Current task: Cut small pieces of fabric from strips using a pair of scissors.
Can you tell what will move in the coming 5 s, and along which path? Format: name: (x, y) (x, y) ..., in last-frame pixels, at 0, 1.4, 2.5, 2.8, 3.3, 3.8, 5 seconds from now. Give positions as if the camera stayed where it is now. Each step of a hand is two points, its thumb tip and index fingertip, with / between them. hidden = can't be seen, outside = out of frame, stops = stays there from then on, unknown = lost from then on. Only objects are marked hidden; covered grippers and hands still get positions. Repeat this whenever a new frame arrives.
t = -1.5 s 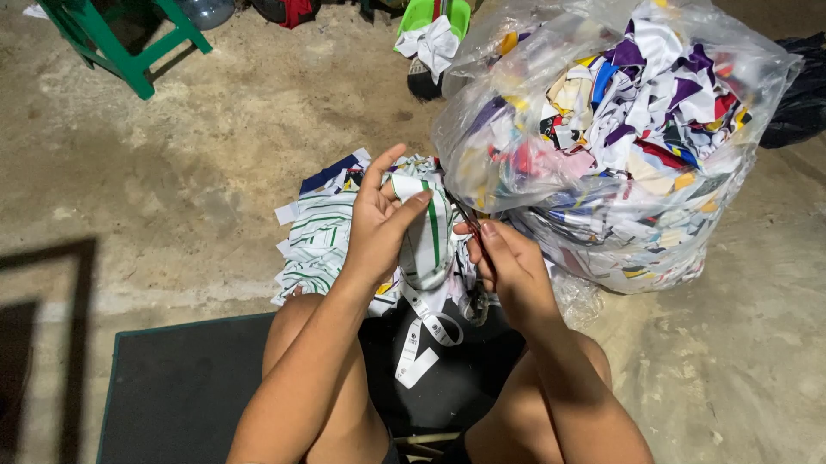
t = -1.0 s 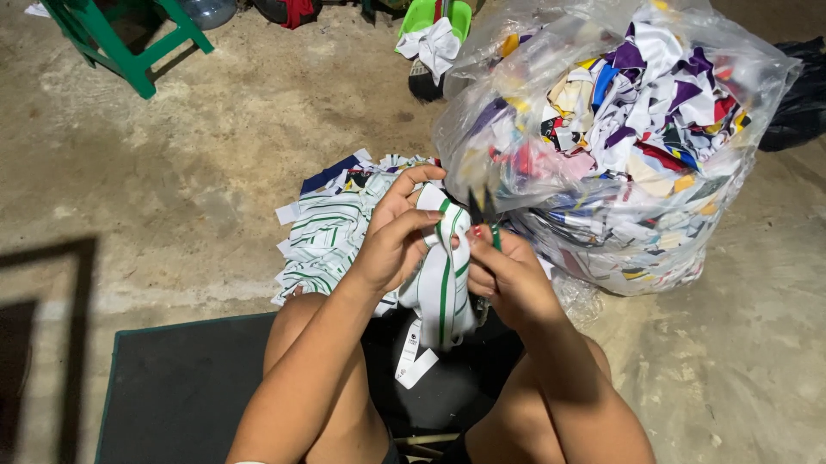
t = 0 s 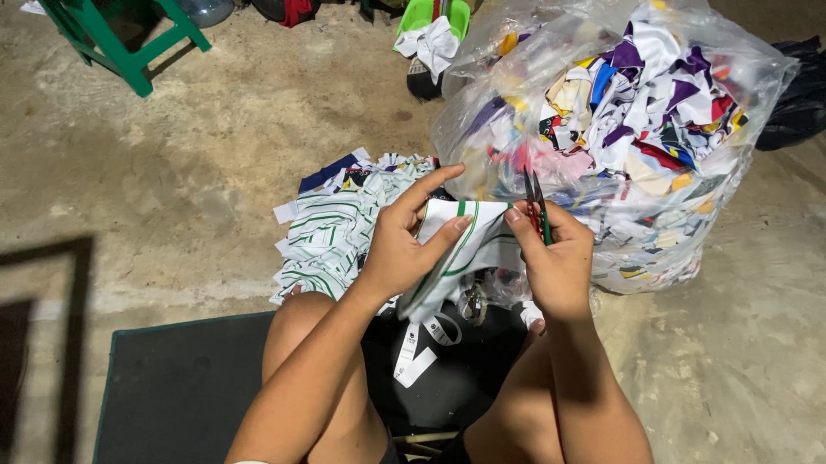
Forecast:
white fabric piece with green stripes: (462, 242) (464, 257) (466, 250) (467, 246) (464, 249) (471, 269) (445, 229)
red and green thread scissors: (537, 209) (499, 253) (496, 243) (497, 243) (539, 221) (546, 228) (494, 256)
left hand: (465, 217)/(461, 158) (465, 219)/(430, 151) (476, 219)/(432, 144) (477, 218)/(431, 141) (472, 233)/(441, 152) (478, 220)/(464, 189) (435, 193)/(441, 178)
right hand: (513, 208)/(513, 209) (514, 251)/(479, 253) (510, 242)/(478, 249) (509, 246)/(481, 247) (535, 233)/(507, 222) (520, 228)/(523, 224) (506, 246)/(473, 251)

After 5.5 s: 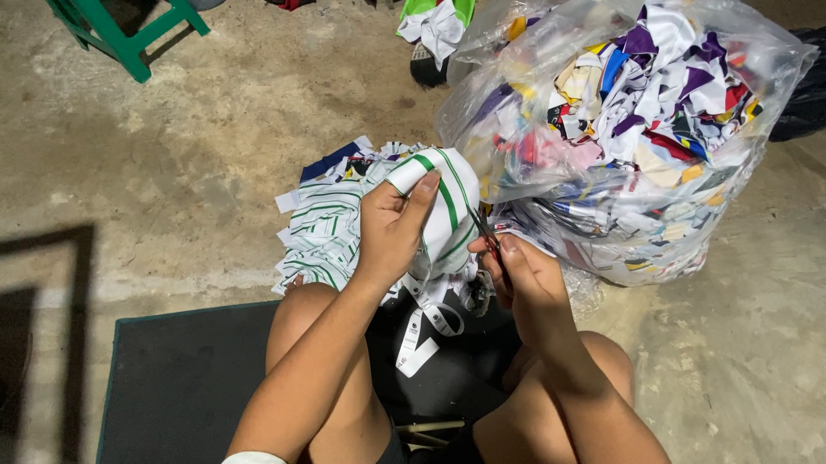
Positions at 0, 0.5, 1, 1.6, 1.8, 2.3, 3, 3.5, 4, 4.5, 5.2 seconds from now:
white fabric piece with green stripes: (444, 213) (457, 224) (462, 227) (461, 224) (462, 224) (452, 222) (469, 284) (455, 232) (451, 225) (462, 233) (470, 243)
red and green thread scissors: (489, 237) (495, 238) (498, 241) (496, 238) (497, 239) (525, 251) (539, 228) (507, 247) (491, 240) (497, 241) (503, 239)
left hand: (429, 180)/(438, 165) (452, 192)/(459, 173) (454, 198)/(458, 178) (448, 199)/(454, 181) (449, 197)/(456, 180) (438, 182)/(446, 165) (500, 251)/(498, 170) (443, 188)/(406, 122) (452, 202)/(409, 123) (471, 218)/(418, 125) (487, 224)/(438, 131)
right hand: (510, 240)/(473, 245) (514, 239)/(477, 246) (513, 236)/(479, 251) (511, 237)/(483, 258) (511, 237)/(483, 258) (539, 235)/(496, 238) (511, 232)/(517, 234) (527, 241)/(485, 246) (512, 244)/(476, 251) (518, 244)/(480, 249) (518, 244)/(486, 255)

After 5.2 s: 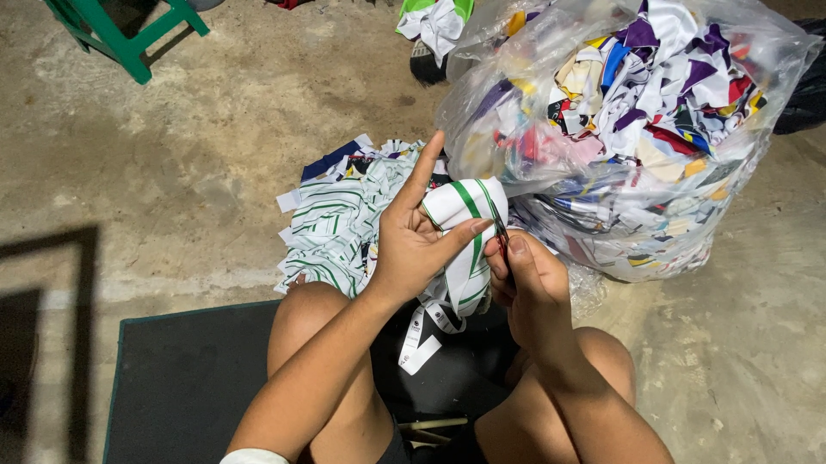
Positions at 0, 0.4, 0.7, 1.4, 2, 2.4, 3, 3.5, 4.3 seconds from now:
white fabric piece with green stripes: (467, 238) (466, 234) (467, 236) (469, 237) (452, 246) (445, 291) (486, 244) (475, 264) (465, 236)
red and green thread scissors: (501, 235) (501, 234) (501, 236) (502, 236) (554, 203) (518, 230) (534, 213) (579, 207) (554, 213)
left hand: (484, 219)/(433, 127) (483, 218)/(429, 126) (484, 220)/(430, 126) (485, 221)/(432, 128) (463, 208)/(475, 178) (473, 235)/(486, 162) (470, 244)/(488, 233) (471, 248)/(488, 233) (440, 186)/(459, 184)
right hand: (517, 239)/(485, 251) (517, 238)/(483, 253) (517, 239)/(486, 254) (517, 238)/(488, 257) (550, 214)/(520, 204) (485, 239)/(490, 240) (517, 231)/(513, 243) (534, 219)/(543, 202) (520, 228)/(523, 201)

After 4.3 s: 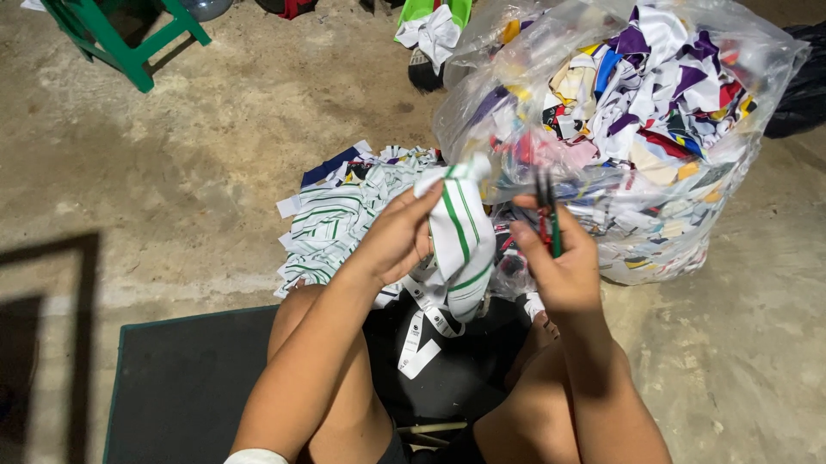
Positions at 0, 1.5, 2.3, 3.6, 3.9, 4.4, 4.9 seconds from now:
white fabric piece with green stripes: (461, 238) (450, 219) (463, 223) (459, 221) (457, 221) (442, 223) (454, 286)
red and green thread scissors: (547, 215) (493, 237) (500, 240) (496, 236) (495, 236) (523, 247) (489, 243)
left hand: (436, 190)/(455, 187) (465, 219)/(387, 118) (474, 227)/(396, 122) (471, 226)/(390, 120) (469, 225)/(387, 118) (455, 212)/(387, 114) (466, 239)/(497, 202)
right hand: (514, 230)/(517, 204) (515, 239)/(474, 251) (517, 240)/(483, 260) (514, 243)/(486, 265) (513, 241)/(487, 267) (535, 236)/(497, 251) (484, 247)/(470, 267)

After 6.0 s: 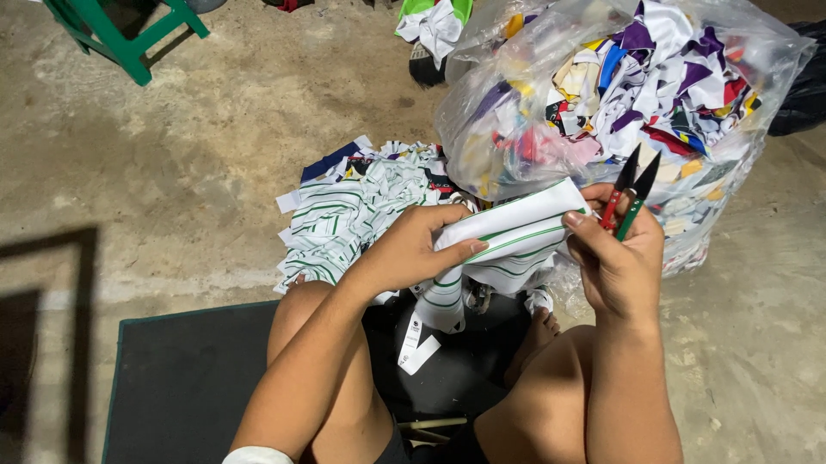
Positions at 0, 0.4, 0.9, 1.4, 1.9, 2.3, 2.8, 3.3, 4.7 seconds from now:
white fabric piece with green stripes: (503, 245) (491, 259) (449, 243) (435, 210) (452, 248) (456, 235) (455, 245) (459, 235) (458, 237)
red and green thread scissors: (629, 196) (616, 197) (502, 249) (488, 248) (496, 238) stops
left hand: (478, 245)/(478, 240) (483, 266)/(497, 257) (418, 170)/(423, 167) (423, 177)/(426, 178) (461, 201)/(445, 189) (474, 213)/(452, 194) (476, 211)/(452, 193) (475, 215)/(453, 194) (477, 218)/(454, 196)
right hand: (565, 217)/(583, 197) (563, 207)/(579, 191) (519, 240)/(477, 241) (505, 240)/(468, 248) (513, 238)/(476, 254) (512, 238)/(480, 256) (514, 239)/(483, 258) (514, 238)/(482, 257) (515, 242)/(486, 262)

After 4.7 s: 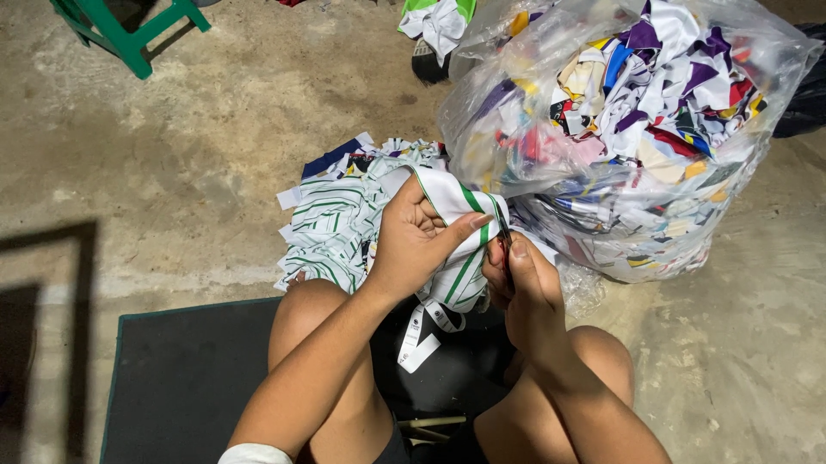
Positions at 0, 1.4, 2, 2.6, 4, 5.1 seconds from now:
white fabric piece with green stripes: (463, 237) (466, 233) (492, 255) (458, 252) (452, 210) (482, 242)
red and green thread scissors: (505, 238) (549, 201) (601, 197) (557, 188) (501, 252) (521, 265)
left hand: (483, 218)/(460, 195) (440, 230)/(464, 199) (481, 237)/(483, 251) (446, 181)/(461, 200) (434, 172)/(444, 174) (472, 208)/(482, 228)
right hand: (520, 243)/(491, 263) (543, 211)/(518, 208) (547, 212)/(569, 177) (556, 217)/(545, 190) (521, 265)/(488, 286) (534, 267)/(508, 303)

